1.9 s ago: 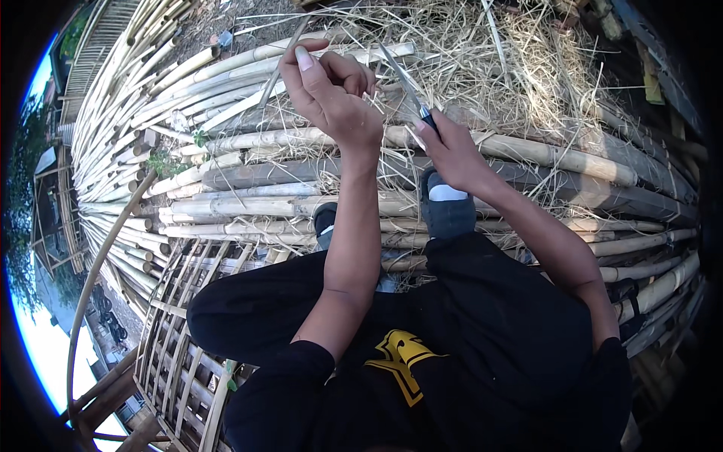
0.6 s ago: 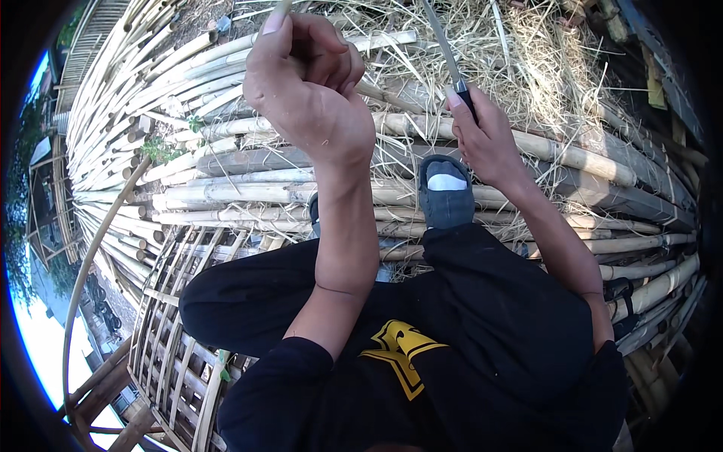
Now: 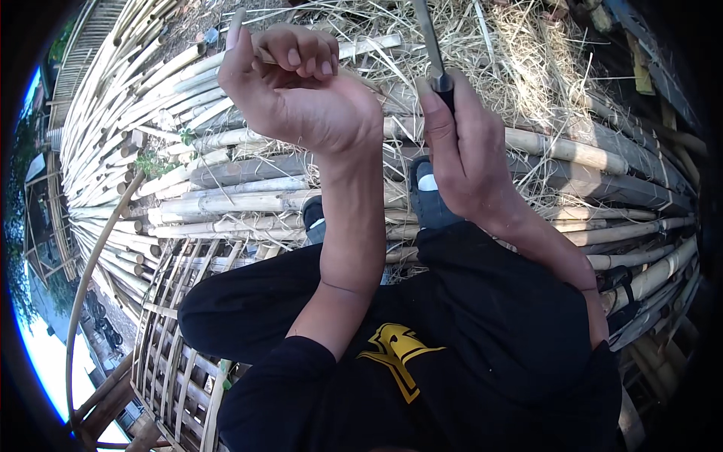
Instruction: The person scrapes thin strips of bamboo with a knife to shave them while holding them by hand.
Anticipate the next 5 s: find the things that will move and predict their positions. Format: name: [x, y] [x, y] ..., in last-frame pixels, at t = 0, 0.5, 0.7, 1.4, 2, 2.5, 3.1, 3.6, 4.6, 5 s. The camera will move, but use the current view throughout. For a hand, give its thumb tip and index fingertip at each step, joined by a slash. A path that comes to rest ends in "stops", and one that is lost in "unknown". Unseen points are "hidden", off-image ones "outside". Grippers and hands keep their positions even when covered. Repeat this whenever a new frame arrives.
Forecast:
black-handled knife: [437, 63] [418, 83] [409, 119] [411, 91] [396, 101] [391, 92] [428, 140] [430, 71] [441, 73] [391, 72]
thin bamboo strip: [246, 45] [265, 39] [295, 28] [357, 75] [353, 66] [258, 16] [330, 49] [330, 69] [335, 100] [332, 114]
left hand: [232, 44]/[284, 73] [247, 39]/[287, 60] [265, 38]/[311, 66] [254, 46]/[306, 68] [252, 33]/[295, 59] [239, 38]/[281, 58] [262, 30]/[299, 43] [250, 52]/[292, 45] [263, 89]/[300, 106] [243, 94]/[281, 126]
right hand: [427, 93]/[431, 107] [425, 106]/[437, 106] [413, 138]/[428, 141] [417, 113]/[416, 130] [402, 131]/[403, 153] [398, 130]/[406, 145] [436, 159]/[443, 159] [435, 108]/[433, 120] [455, 101]/[453, 113] [416, 109]/[430, 117]

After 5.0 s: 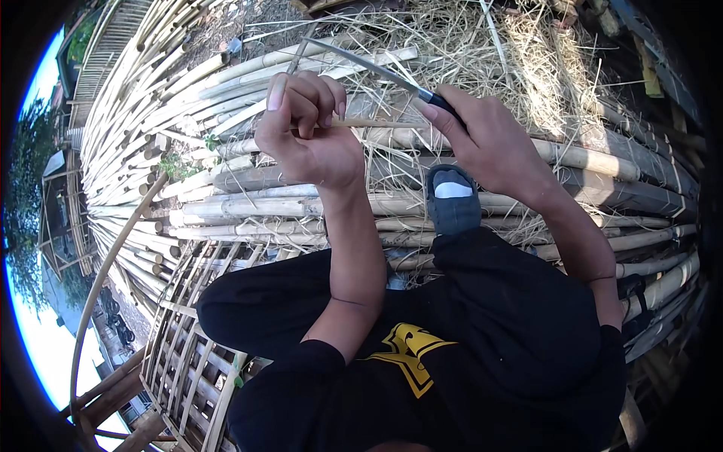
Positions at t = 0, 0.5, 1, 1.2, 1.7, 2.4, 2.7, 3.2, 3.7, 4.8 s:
black-handled knife: [404, 85] [413, 133] [413, 82] [429, 135] [425, 63] [481, 57] [446, 104] [509, 60] [465, 27] [423, 23]
thin bamboo strip: [350, 122] [372, 130] [374, 132] [385, 133] [353, 131] [358, 133] [327, 153] [355, 125] [410, 114] [368, 131]
left hand: [272, 103]/[304, 132] [297, 101]/[328, 140] [291, 108]/[323, 139] [305, 106]/[338, 139] [263, 110]/[294, 138] [274, 118]/[306, 147] [170, 189]/[223, 216] [187, 129]/[185, 134] [418, 138]/[416, 156] [376, 144]/[384, 156]
right hand: [427, 119]/[442, 127] [425, 146]/[444, 154] [436, 108]/[454, 118] [439, 148]/[456, 153] [445, 82]/[460, 89] [483, 83]/[492, 101] [446, 106]/[434, 137] [477, 67]/[475, 76] [463, 37]/[466, 64] [439, 32]/[459, 41]

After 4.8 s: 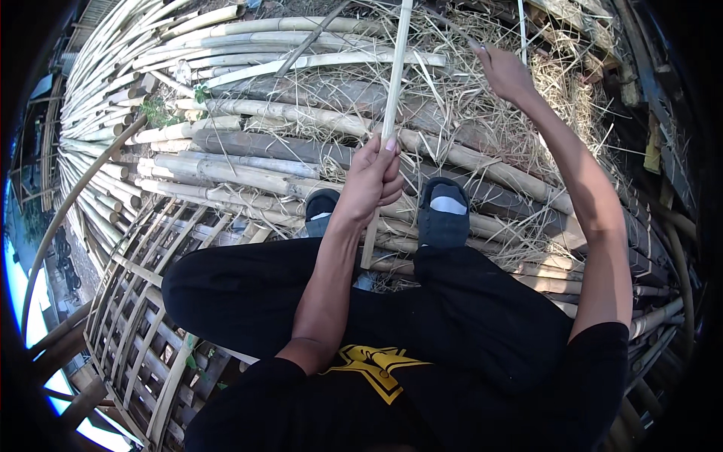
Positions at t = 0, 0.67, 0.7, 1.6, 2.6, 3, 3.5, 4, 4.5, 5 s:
black-handled knife: [463, 36] [434, 84] [432, 87] [558, 51] [500, 86] [498, 79] [438, 149] [491, 83] [440, 146] [557, 65]
thin bamboo strip: [389, 127] [421, 139] [419, 141] [424, 144] [434, 154] [444, 158] [423, 146] [416, 146] [423, 142] [453, 154]
left hand: [393, 141]/[398, 155] [424, 146]/[435, 158] [419, 145]/[431, 156] [425, 154]/[435, 163] [435, 156]/[445, 169] [440, 165]/[447, 178] [428, 155]/[430, 156] [421, 157]/[425, 158] [427, 154]/[431, 156] [448, 181]/[450, 183]
right hand: [476, 50]/[490, 65] [439, 97]/[449, 114] [438, 103]/[448, 118] [564, 62]/[569, 74] [494, 88]/[488, 107] [475, 84]/[483, 102] [456, 158]/[465, 161] [500, 92]/[505, 105] [461, 159]/[469, 165] [563, 70]/[565, 79]

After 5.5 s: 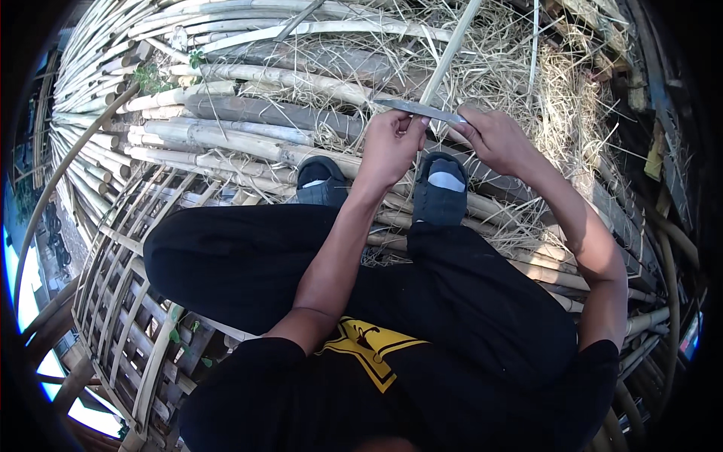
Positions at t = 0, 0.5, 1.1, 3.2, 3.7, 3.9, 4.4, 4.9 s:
black-handled knife: [443, 115] [449, 43] outside hidden [446, 8] [447, 17] [456, 22] [415, 54]
thin bamboo strip: [423, 107] [403, 64] [397, 57] [414, 37] [415, 22] [418, 31] [418, 36] [403, 41]
left hand: [425, 120]/[430, 126] [416, 72]/[422, 75] [400, 77]/[400, 66] outside [372, 108]/[374, 107] [404, 131]/[411, 125] [419, 47]/[423, 62] [402, 51]/[409, 66]
right hand: [457, 123]/[465, 121] [467, 39]/[473, 40] outside outside outside outside/[425, 3] [443, 22]/[438, 36] [427, 66]/[438, 75]

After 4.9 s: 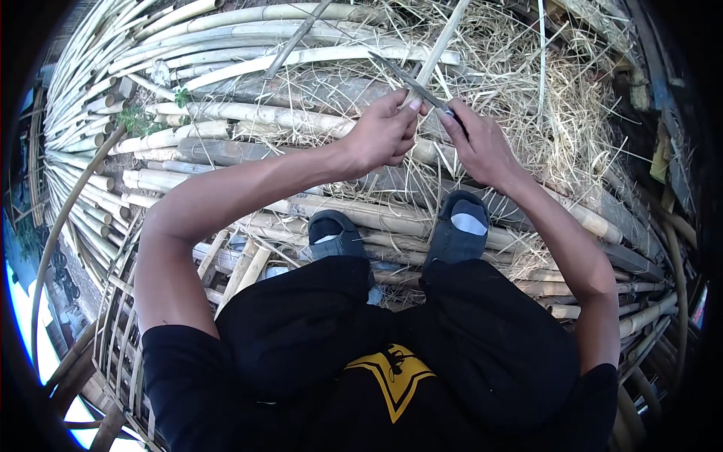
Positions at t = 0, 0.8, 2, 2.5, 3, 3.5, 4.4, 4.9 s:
black-handled knife: [430, 98] [439, 68] [461, 57] [470, 56] [556, 45] [426, 105] [378, 70] [409, 55]
thin bamboo strip: [418, 88] [404, 93] [398, 109] [403, 110] [405, 135] [351, 156] [354, 121] [394, 111]
left hand: [418, 101]/[426, 117] [406, 110]/[412, 125] [395, 124]/[396, 139] [392, 121]/[393, 140] [386, 153]/[386, 172] [349, 183]/[355, 195] [256, 280]/[263, 276] [258, 292]/[266, 288]
right hand: [446, 115]/[455, 119] [459, 81]/[472, 97] [466, 66]/[476, 76] [474, 63]/[486, 71] [545, 47]/[548, 59] [410, 118]/[409, 141] [360, 79]/[372, 93] [393, 79]/[405, 93]

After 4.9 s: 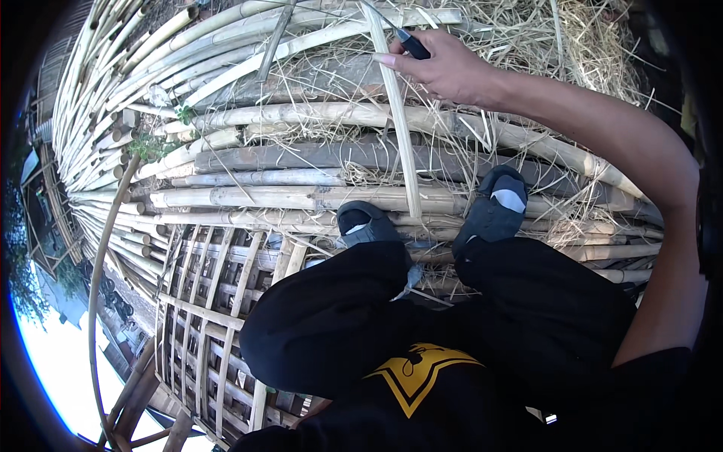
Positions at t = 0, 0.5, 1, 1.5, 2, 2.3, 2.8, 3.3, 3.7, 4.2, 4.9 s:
black-handled knife: [395, 29] [425, 51] hidden hidden hidden [492, 315] [476, 347] [474, 313] [440, 289] [440, 297] [445, 302]
thin bamboo strip: [394, 96] [395, 105] [419, 170] [398, 269] [433, 293] [430, 324] [437, 358] [446, 332] [431, 290] [434, 306] [440, 279]
left hand: [297, 290]/[305, 284] [294, 309]/[301, 303] [297, 323]/[303, 316] [297, 335]/[304, 327] [300, 344]/[306, 334] [300, 342]/[307, 331] [244, 389]/[245, 371] [446, 362]/[452, 342] [423, 316]/[435, 312] [426, 326]/[433, 327] [431, 309]/[435, 310]
right hand: [384, 62]/[403, 72] [397, 61]/[413, 76] [430, 108]/[437, 124] [436, 195]/[444, 207] [480, 244]/[482, 252] [453, 303]/[461, 295] [443, 362]/[451, 345] [448, 329]/[452, 320] [443, 307]/[456, 287] [456, 307]/[464, 290] [460, 312]/[472, 298]

